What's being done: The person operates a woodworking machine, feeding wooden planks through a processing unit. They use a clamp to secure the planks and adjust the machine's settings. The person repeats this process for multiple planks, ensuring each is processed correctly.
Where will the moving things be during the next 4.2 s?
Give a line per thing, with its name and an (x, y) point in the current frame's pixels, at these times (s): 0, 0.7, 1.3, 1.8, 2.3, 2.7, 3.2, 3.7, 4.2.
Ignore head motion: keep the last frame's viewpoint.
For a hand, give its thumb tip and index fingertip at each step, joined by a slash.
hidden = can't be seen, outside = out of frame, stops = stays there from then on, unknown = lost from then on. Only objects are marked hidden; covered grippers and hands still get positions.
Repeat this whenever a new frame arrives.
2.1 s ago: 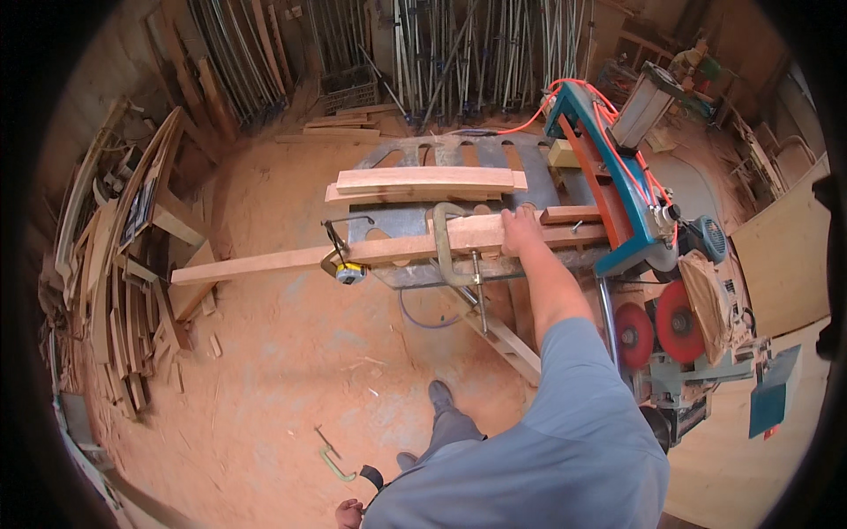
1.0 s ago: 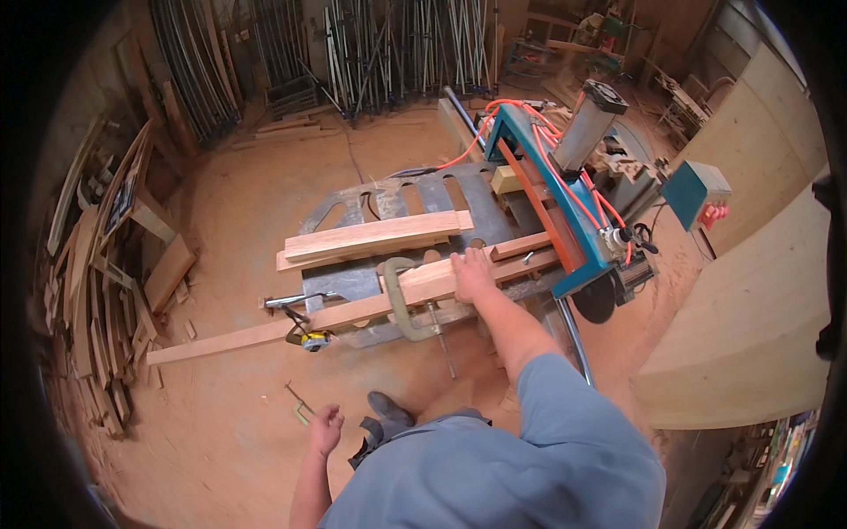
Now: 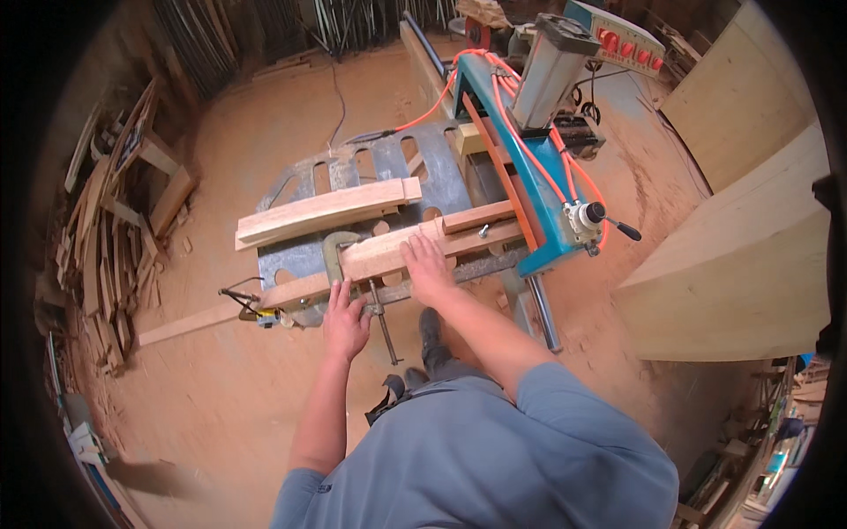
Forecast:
curved wooden plank with tenons: (474, 225) (474, 225) (474, 225) (474, 225) (471, 225) (460, 222) (404, 237) (310, 174) (320, 183)
narrow reddish wooden strip: (479, 216) (479, 216) (482, 216) (468, 192) (465, 184) stops
black-handled valve lever: (626, 230) (611, 231) (583, 237) stops
left hand: (366, 315)/(364, 302) (369, 300)/(362, 291) (461, 233)/(453, 221) (440, 210)/(436, 197) (447, 232)/(434, 229) (450, 232)/(437, 225) (407, 257)/(393, 238) (301, 191)/(305, 169) (310, 196)/(306, 181)
right hand: (417, 274)/(405, 244) (621, 217)/(618, 211) (570, 255)/(574, 225) (586, 329)/(589, 313) (569, 400)/(569, 400) (569, 389)/(567, 391) (569, 368)/(566, 371) (566, 384)/(563, 386) (563, 415)/(560, 418)

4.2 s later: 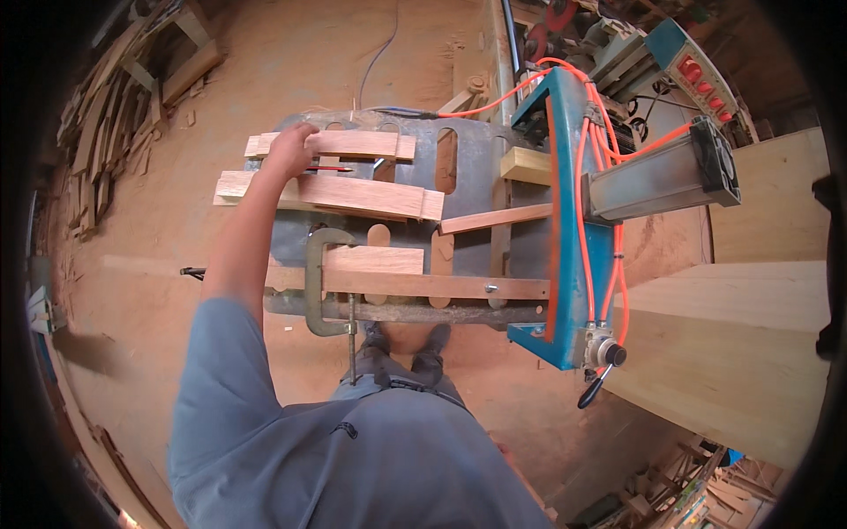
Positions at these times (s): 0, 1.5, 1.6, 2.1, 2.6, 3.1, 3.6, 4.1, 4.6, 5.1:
curved wooden plank with tenons: (331, 190) (375, 241) (387, 277) (413, 276) (452, 261) (486, 259) stops
left hand: (315, 153)/(316, 132) (306, 338)/(297, 315) (314, 369)/(291, 341) (320, 347)/(318, 315) (375, 277)/(393, 258) (383, 209)/(392, 197) (307, 147)/(319, 133) (311, 132)/(322, 124) (308, 134)/(322, 125) (363, 190)/(365, 183)
right hand: (490, 444)/(486, 444) (354, 362)/(344, 321) (350, 365)/(342, 332) (371, 311)/(376, 299) (416, 294)/(410, 296) (481, 390)/(480, 392) (476, 463)/(473, 466) (472, 443)/(472, 444) (467, 446)/(465, 446) (472, 437)/(475, 429)

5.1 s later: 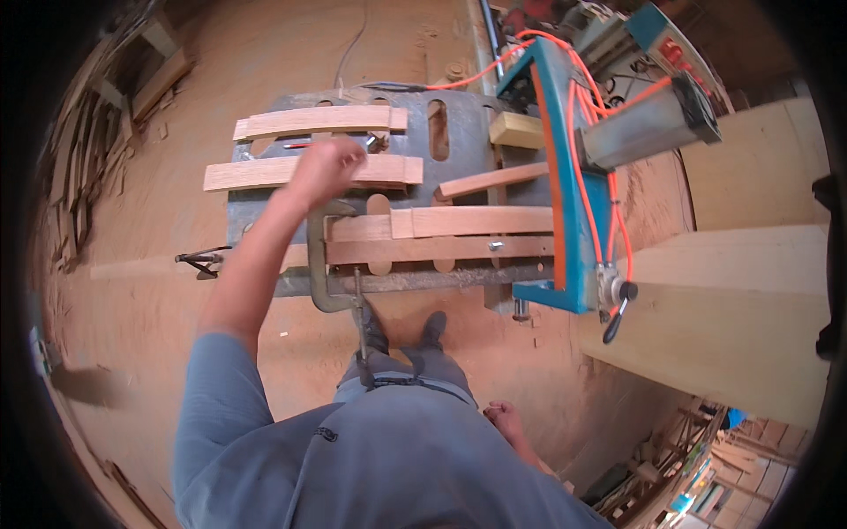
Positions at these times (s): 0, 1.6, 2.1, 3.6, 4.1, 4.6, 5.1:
curved wooden plank with tenons: (487, 221) (509, 220) (505, 227) (509, 218) (508, 216) (539, 218) (504, 229)
narrow reddish wooden strip: (492, 179) (492, 179) (492, 179) (491, 225) (488, 222) (491, 219) (501, 220)
left hand: (357, 163)/(358, 157) (470, 224)/(472, 210) (480, 230)/(476, 212) (472, 235)/(474, 216) (467, 234)/(468, 212) (475, 219)/(465, 209) (486, 221)/(470, 203)
right hand: (488, 411)/(490, 403) (577, 300)/(576, 295) (583, 237)/(586, 227) (579, 245)/(589, 231) (577, 245)/(588, 229) (578, 243)/(587, 228) (624, 307)/(637, 286)

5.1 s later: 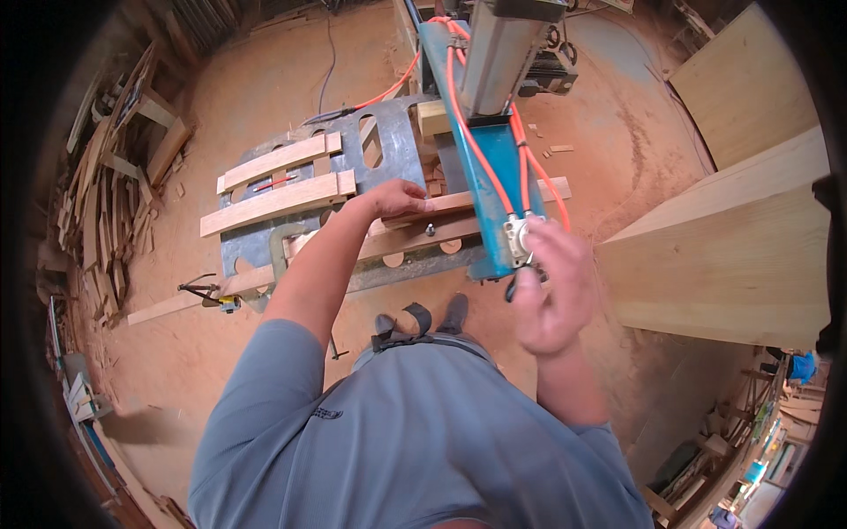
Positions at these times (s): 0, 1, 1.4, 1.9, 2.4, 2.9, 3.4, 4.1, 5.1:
narrow reddish wooden strip: (442, 204) (442, 203) (439, 202) (424, 207) stops
sliding metal table with teal press: (355, 201) (355, 201) (355, 201) (350, 206) (351, 205) (362, 195) (352, 193) (353, 192) (362, 182)
black-handled valve lever: (516, 282) (582, 249) (580, 250) (582, 267) stops
left hand: (432, 209)/(422, 196) (433, 208)/(426, 196) (429, 206)/(421, 188) (265, 251)/(263, 250) (270, 256)/(271, 256) (270, 252)/(268, 248) (263, 255)/(264, 256) (266, 254)/(266, 249) (288, 360)/(282, 350)
right hand: (529, 256)/(529, 225) (607, 244)/(604, 210) (601, 251)/(602, 218) (385, 259)/(369, 236) (385, 236)/(376, 206) (372, 226)/(370, 207) (353, 226)/(358, 211) (357, 223)/(361, 206) (382, 227)/(377, 201)

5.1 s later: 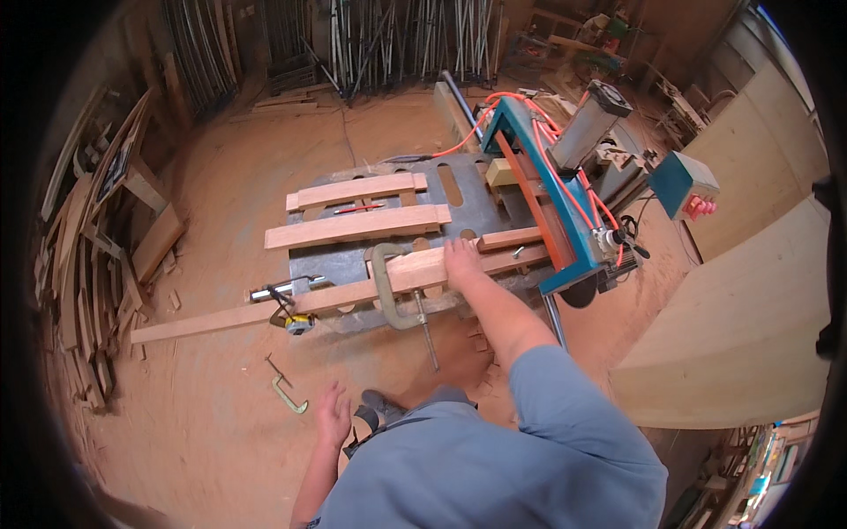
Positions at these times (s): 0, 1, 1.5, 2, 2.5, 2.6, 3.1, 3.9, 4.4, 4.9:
left hand: (346, 402)/(341, 390) (322, 415)/(320, 413) (275, 326)/(257, 308) (281, 325)/(269, 298) (289, 319)/(277, 299) (290, 319)/(277, 300) (288, 320)/(277, 299) (287, 319)/(274, 294) (282, 329)/(267, 300) (340, 455)/(329, 447)

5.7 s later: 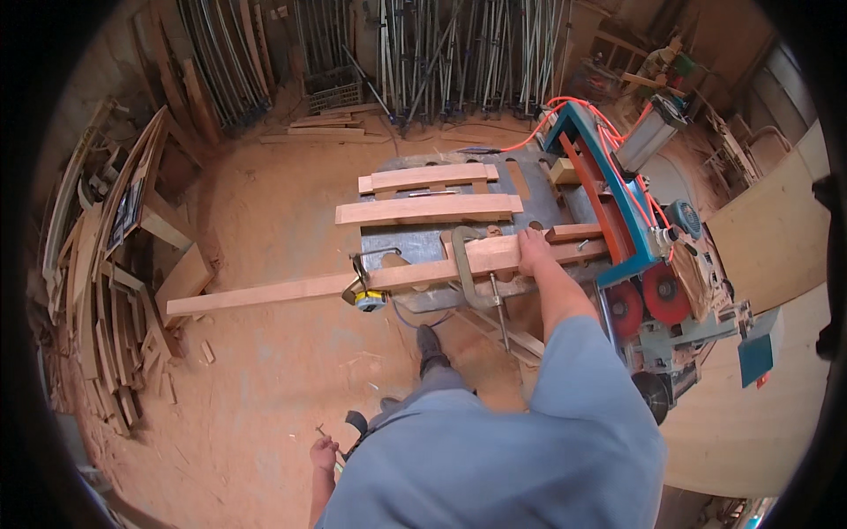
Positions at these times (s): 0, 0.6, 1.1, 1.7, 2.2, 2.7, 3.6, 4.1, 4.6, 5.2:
curved wooden plank with tenons: (573, 238) (573, 238) (573, 238) (573, 238) (573, 238) (573, 238) (573, 238) (579, 238) (557, 231) (507, 209)
narrow reddish wooden strip: (577, 231) (577, 231) (577, 231) (577, 231) (577, 231) (578, 233) (554, 204) (546, 192) stops
sliding metal table with teal press: (490, 225) (493, 226) (498, 225) (512, 213) (539, 206) stops
left hand: (336, 446)/(333, 439) (358, 457)/(355, 450) (388, 472)/(381, 465) (399, 444)/(398, 438) (543, 256)/(538, 243) (559, 247)/(556, 235) (510, 198)/(511, 194) (568, 247)/(549, 241) (533, 250)/(520, 240) (495, 230)/(492, 212)
right hand: (525, 260)/(522, 237) (519, 260)/(518, 238) (516, 267)/(517, 240) (513, 275)/(506, 249) (692, 233)/(690, 221) (690, 227)/(684, 218) (647, 360)/(643, 358) (631, 416)/(629, 416) (622, 417)/(621, 415) (622, 388)/(619, 387)

